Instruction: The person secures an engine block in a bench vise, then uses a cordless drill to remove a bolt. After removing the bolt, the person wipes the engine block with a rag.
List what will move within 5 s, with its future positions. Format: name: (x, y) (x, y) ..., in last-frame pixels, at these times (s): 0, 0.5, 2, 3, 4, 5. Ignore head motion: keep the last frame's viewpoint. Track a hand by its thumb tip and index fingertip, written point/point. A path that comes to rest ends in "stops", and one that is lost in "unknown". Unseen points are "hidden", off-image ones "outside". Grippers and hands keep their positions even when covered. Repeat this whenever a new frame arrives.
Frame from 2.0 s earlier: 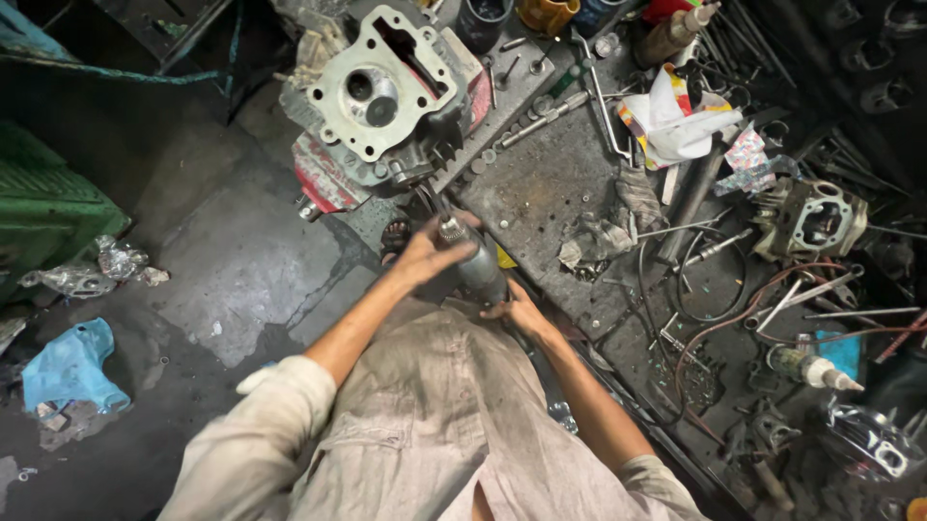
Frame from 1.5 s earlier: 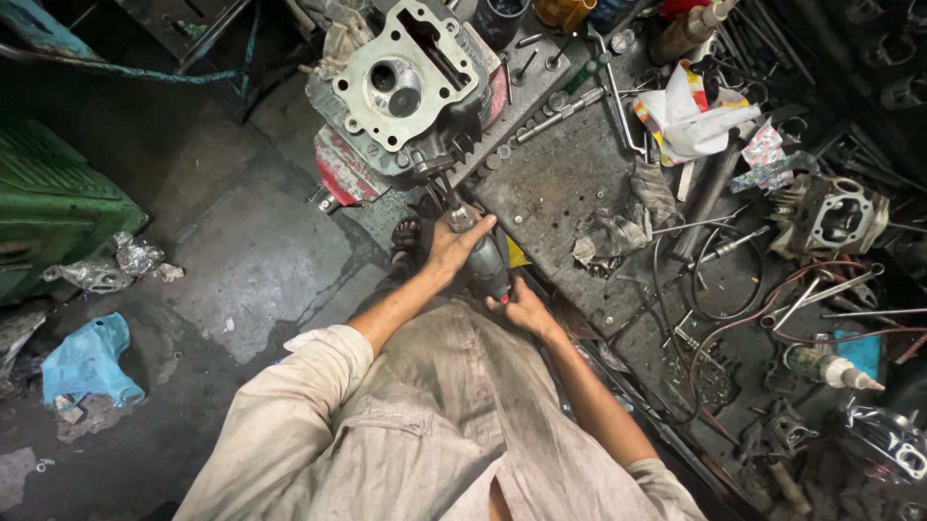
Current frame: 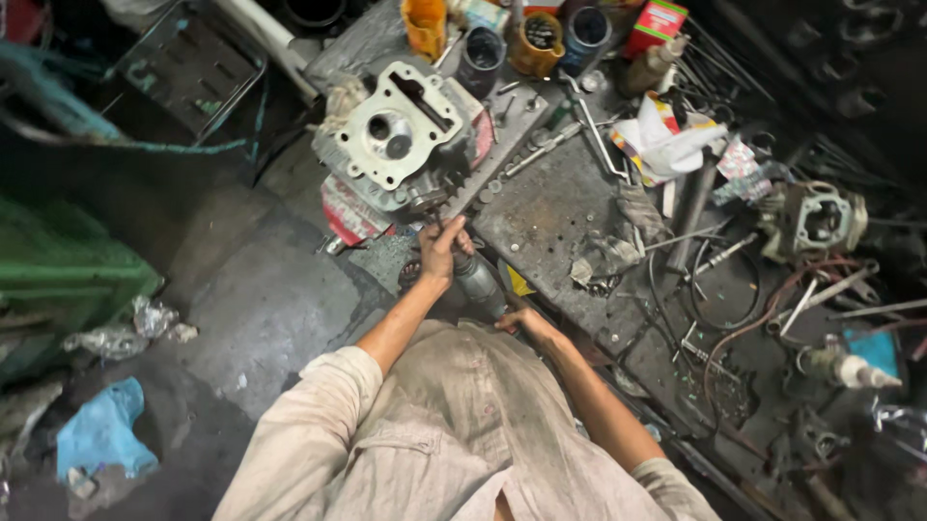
left hand: (462, 218)/(460, 234) (460, 217)/(460, 235) (454, 202)/(465, 205) (440, 207)/(457, 209) stops
right hand: (493, 323)/(488, 299) (493, 323)/(499, 325) stops

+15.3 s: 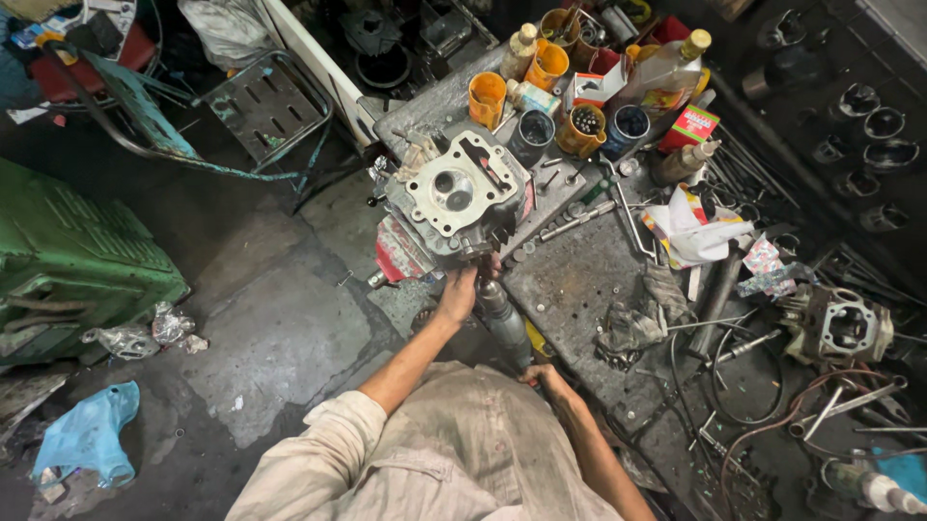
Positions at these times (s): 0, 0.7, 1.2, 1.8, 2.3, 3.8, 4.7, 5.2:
left hand: (475, 259)/(495, 259) (478, 259)/(495, 259) (481, 258)/(497, 264) (479, 258)/(496, 262) (476, 260)/(492, 266) (477, 243)/(496, 247) (497, 264)/(502, 261) (504, 272)/(503, 263)

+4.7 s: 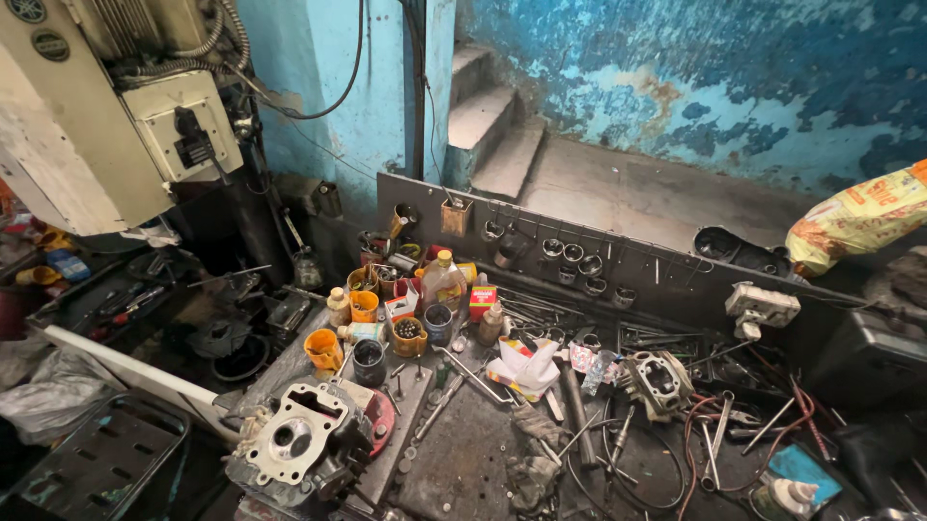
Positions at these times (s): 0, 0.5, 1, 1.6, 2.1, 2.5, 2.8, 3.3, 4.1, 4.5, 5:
left hand: (386, 490)/(391, 485) (398, 496)/(396, 487) (415, 509)/(405, 493) outside outside outside outside outside stops

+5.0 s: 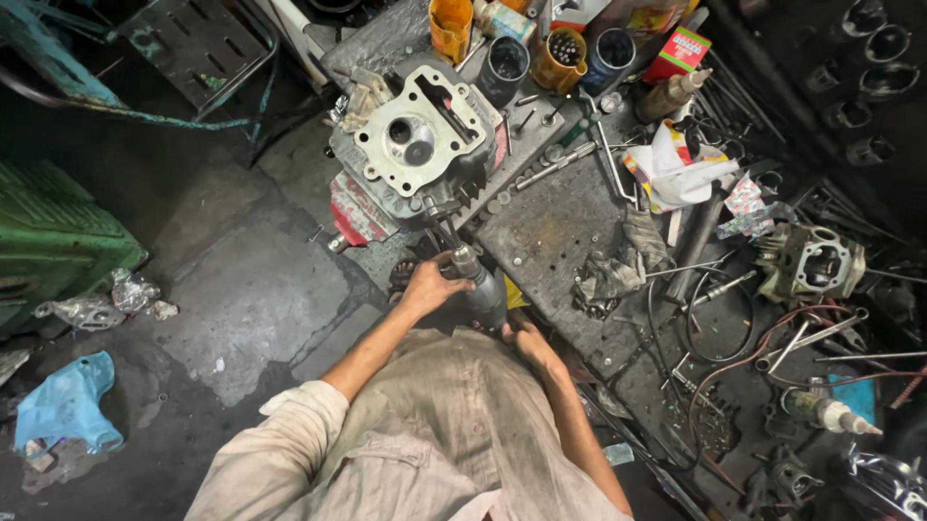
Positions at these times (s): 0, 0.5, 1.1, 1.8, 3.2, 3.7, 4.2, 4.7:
left hand: (474, 288)/(465, 258) (473, 290)/(460, 257) (473, 292)/(458, 258) (472, 291)/(461, 259) (472, 292)/(458, 260) (473, 293)/(459, 258) (475, 285)/(447, 248) (474, 284)/(451, 243)
right hand: (501, 326)/(501, 308) (499, 326)/(504, 310) (502, 329)/(507, 312) (499, 328)/(506, 313) (500, 328)/(505, 315) (498, 329)/(504, 313) (480, 336)/(502, 312) (490, 321)/(491, 308)

